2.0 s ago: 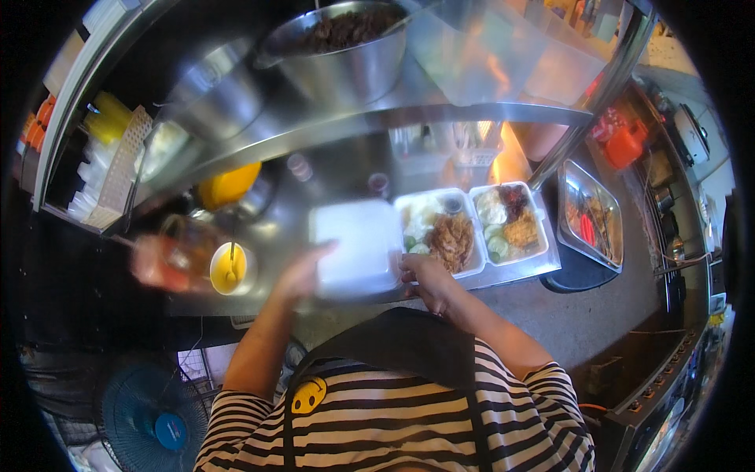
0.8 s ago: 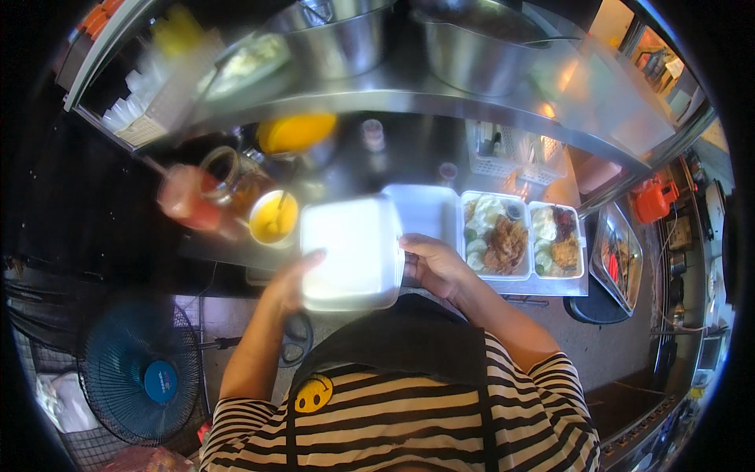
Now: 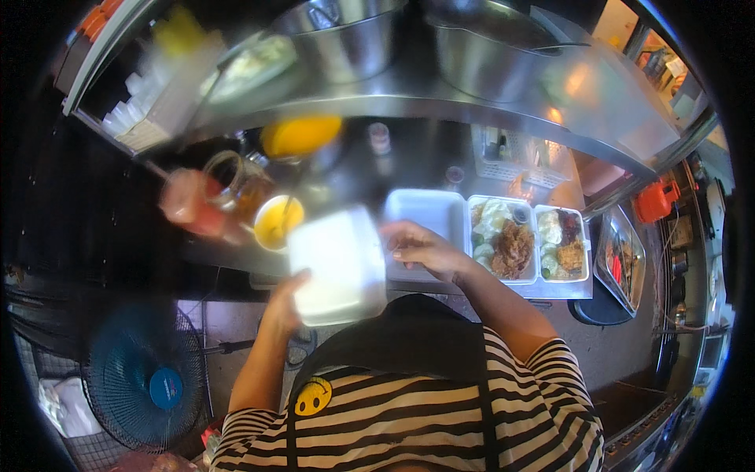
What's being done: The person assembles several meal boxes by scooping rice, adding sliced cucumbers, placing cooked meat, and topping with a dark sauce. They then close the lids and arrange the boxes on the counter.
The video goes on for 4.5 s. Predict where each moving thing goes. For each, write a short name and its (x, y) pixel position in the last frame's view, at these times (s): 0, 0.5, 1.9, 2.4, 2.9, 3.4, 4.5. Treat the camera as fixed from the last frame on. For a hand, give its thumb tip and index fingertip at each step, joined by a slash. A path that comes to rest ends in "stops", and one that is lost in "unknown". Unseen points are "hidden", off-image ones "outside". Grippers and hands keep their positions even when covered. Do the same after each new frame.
white foam meal box: (337, 265) (364, 251) (423, 256) stops
white foam meal box: (474, 236) (476, 237) (473, 231) (433, 224) (375, 224) (376, 224) (379, 220)
left hand: (301, 274)/(314, 269) (327, 252)/(338, 249) (493, 227)/(474, 230) (433, 218)/(417, 207) (354, 215)/(345, 212) (351, 220)/(334, 205) (445, 190)/(444, 168)
right hand: (391, 259)/(381, 238) (441, 202)/(446, 195) (528, 234)/(523, 231) (499, 223)/(496, 209) (427, 215)/(423, 204) (428, 209)/(425, 205) (516, 271)/(508, 263)

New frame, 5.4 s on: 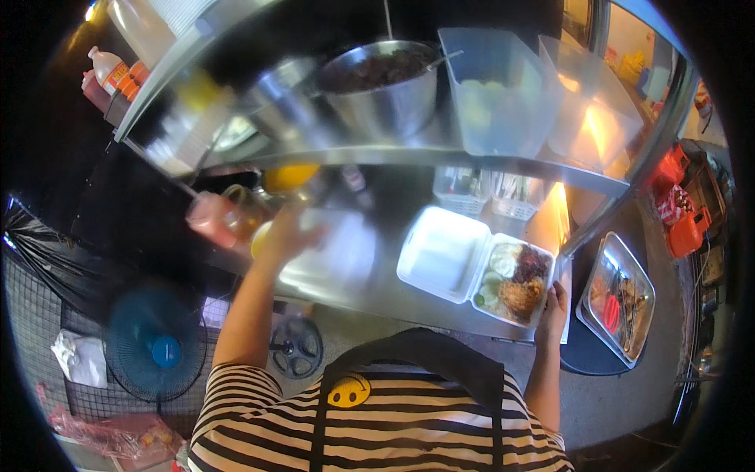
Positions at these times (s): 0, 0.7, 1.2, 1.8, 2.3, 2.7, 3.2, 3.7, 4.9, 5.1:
small sauce cup: (352, 176) hidden hidden (354, 179) hidden hidden hidden (469, 264) (422, 298) (414, 297)
cucumber slices: (488, 295) (488, 295) (488, 295) (488, 295) (488, 295) (488, 295) (488, 295) (488, 295) (482, 288) (486, 279)
left hand: (323, 228)/(308, 202) (364, 186)/(363, 173) (373, 206)/(389, 184) (351, 194)/(358, 175) (459, 294)/(470, 271) (483, 313)/(490, 289) (529, 271)/(538, 249) (455, 273)/(458, 249) (421, 312)/(424, 286) (414, 312)/(415, 287)
right hand: (550, 289)/(551, 280) (546, 337)/(559, 332) (528, 334)/(547, 331) (519, 335)/(532, 328) (520, 323)/(534, 313) (517, 319)/(529, 311) (516, 318)/(531, 307) (515, 305)/(520, 296) (484, 286)/(480, 280) (486, 284)/(480, 277)

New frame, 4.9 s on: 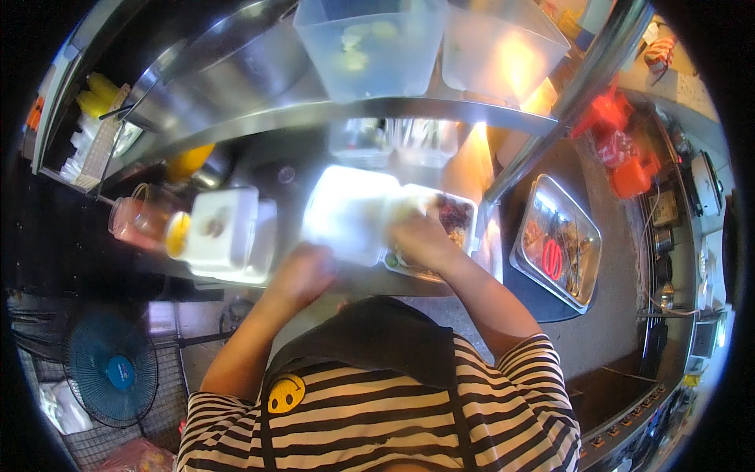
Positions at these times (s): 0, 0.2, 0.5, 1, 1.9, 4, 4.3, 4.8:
small sauce cup: (327, 267) (321, 267) (316, 270) (313, 270) (317, 270) hidden hidden (392, 253)
cucumber slices: (398, 245) (401, 236) (413, 217) (414, 210) (412, 203) stops
left hand: (332, 281)/(331, 253) (326, 282)/(322, 254) (319, 287)/(316, 259) (316, 283)/(314, 256) (316, 286)/(315, 260) (401, 236)/(399, 220) (395, 231)/(390, 227) (305, 215)/(293, 201)
right hand: (402, 243)/(397, 237) (403, 241)/(396, 234) (416, 211)/(408, 206) (413, 199)/(413, 193) (410, 197)/(415, 184) (431, 243)/(429, 229) (429, 243)/(428, 229) (469, 241)/(472, 232)

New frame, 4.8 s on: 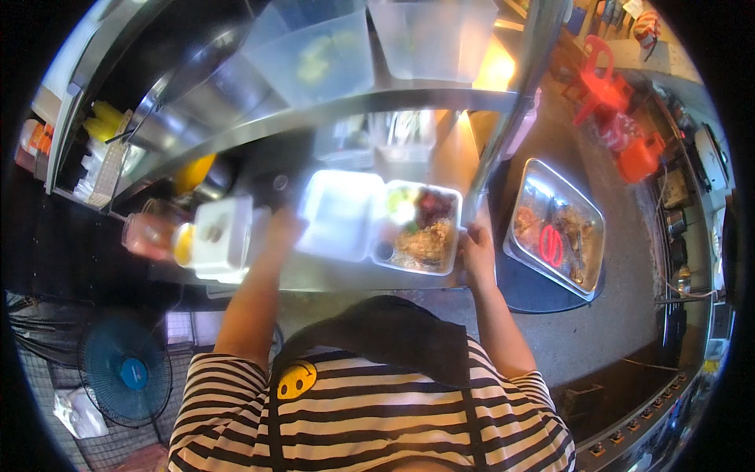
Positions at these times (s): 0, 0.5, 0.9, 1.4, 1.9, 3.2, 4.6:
white foam meal box: (381, 222) (409, 224) (407, 226) stops
small sauce cup: (281, 183) (281, 183) (281, 183) (277, 183) (369, 210) hidden (591, 135)
left hand: (301, 220)/(290, 207) (420, 259)/(424, 210) (421, 273)/(434, 231) (296, 188)/(283, 176) (377, 225)/(379, 210) unknown
right hand: (460, 234)/(464, 224) (454, 242)/(447, 239) (443, 247)/(436, 245) (448, 277)/(443, 282) (462, 355)/(462, 356) (564, 343)/(563, 341) (551, 44)/(542, 17)

